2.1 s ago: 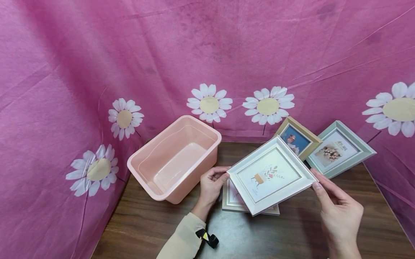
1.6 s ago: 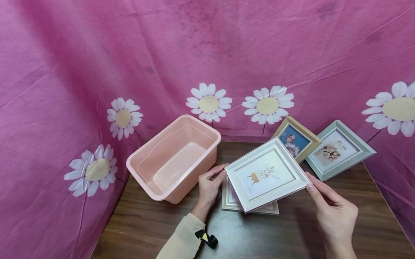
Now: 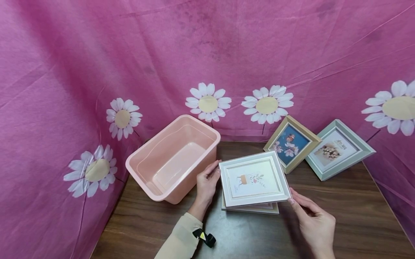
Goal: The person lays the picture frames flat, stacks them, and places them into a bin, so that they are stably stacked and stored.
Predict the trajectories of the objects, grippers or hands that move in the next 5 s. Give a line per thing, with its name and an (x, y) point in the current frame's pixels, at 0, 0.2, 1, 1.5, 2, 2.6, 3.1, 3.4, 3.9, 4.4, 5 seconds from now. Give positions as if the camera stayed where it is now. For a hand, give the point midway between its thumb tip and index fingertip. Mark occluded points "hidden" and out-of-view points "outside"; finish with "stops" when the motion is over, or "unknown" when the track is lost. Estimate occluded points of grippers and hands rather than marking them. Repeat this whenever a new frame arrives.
white picture frame with deer print: (254, 179) (254, 181) (252, 184) (251, 186) (250, 188) stops
right hand: (297, 198) (297, 201) (291, 206) (288, 208) (285, 211) stops

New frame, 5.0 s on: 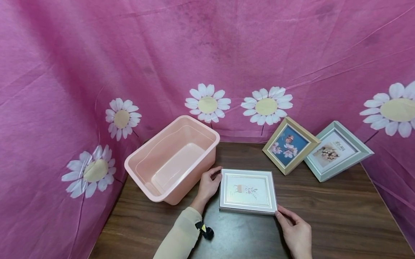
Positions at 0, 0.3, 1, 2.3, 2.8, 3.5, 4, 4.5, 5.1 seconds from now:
left hand: (226, 172) (224, 170) (226, 168) (233, 164) (235, 164) (239, 162) (242, 160) (248, 158) (254, 156)
right hand: (283, 212) (288, 208) (294, 198) (305, 185) (311, 179) (316, 169) (320, 166) (322, 156) (324, 146)

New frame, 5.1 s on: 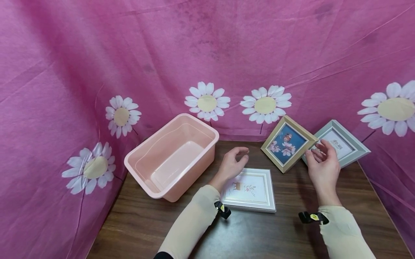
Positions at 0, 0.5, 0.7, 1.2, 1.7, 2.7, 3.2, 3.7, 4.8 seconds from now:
tan picture frame with blue floral print: (288, 143) (288, 143) (288, 143) (290, 141) (292, 140) (288, 144) (282, 147) (277, 151) (273, 155)
right hand: (322, 145) (320, 142) (319, 142) (324, 141) (329, 141) (331, 142) (325, 144) (320, 145) (316, 149)

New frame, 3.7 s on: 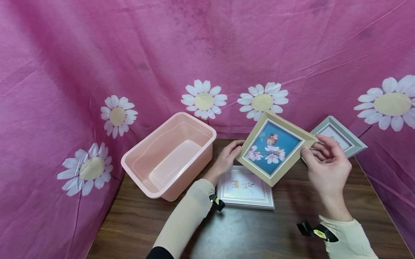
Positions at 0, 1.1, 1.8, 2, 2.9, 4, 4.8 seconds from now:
tan picture frame with blue floral print: (274, 148) (270, 152) (271, 151) (272, 151) (266, 150) (260, 154) (258, 158)
left hand: (248, 144) (244, 149) (240, 158) (239, 159) (234, 160) (226, 156) (226, 156)
right hand: (317, 142) (313, 145) (316, 145) (316, 145) (309, 146) (306, 153) (303, 166)

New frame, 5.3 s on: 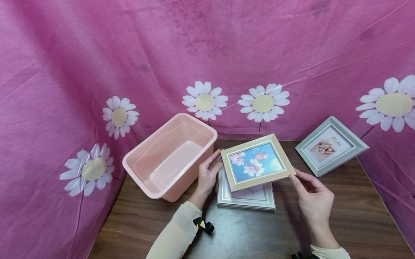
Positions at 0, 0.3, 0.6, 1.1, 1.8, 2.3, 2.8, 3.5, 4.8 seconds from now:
tan picture frame with blue floral print: (256, 163) (256, 164) (254, 166) (252, 168) (249, 172) (248, 176) (247, 180) (246, 183) (245, 184)
left hand: (225, 158) (225, 159) (225, 159) (224, 160) (224, 162) (224, 165) (224, 168) stops
right hand: (300, 174) (299, 177) (297, 180) (292, 186) (288, 193) (285, 199) (281, 203) stops

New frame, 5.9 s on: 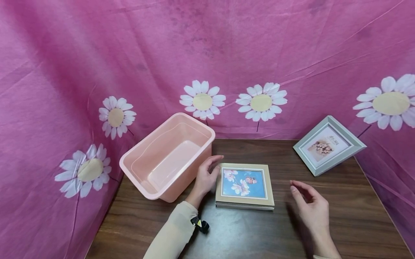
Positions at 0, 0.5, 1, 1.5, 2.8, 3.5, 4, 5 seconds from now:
left hand: (225, 162) (234, 159) (239, 157) (245, 155) (261, 151) (265, 152) stops
right hand: (300, 186) (311, 179) (323, 173) (335, 168) (360, 159) (361, 157) (357, 155) (359, 158)

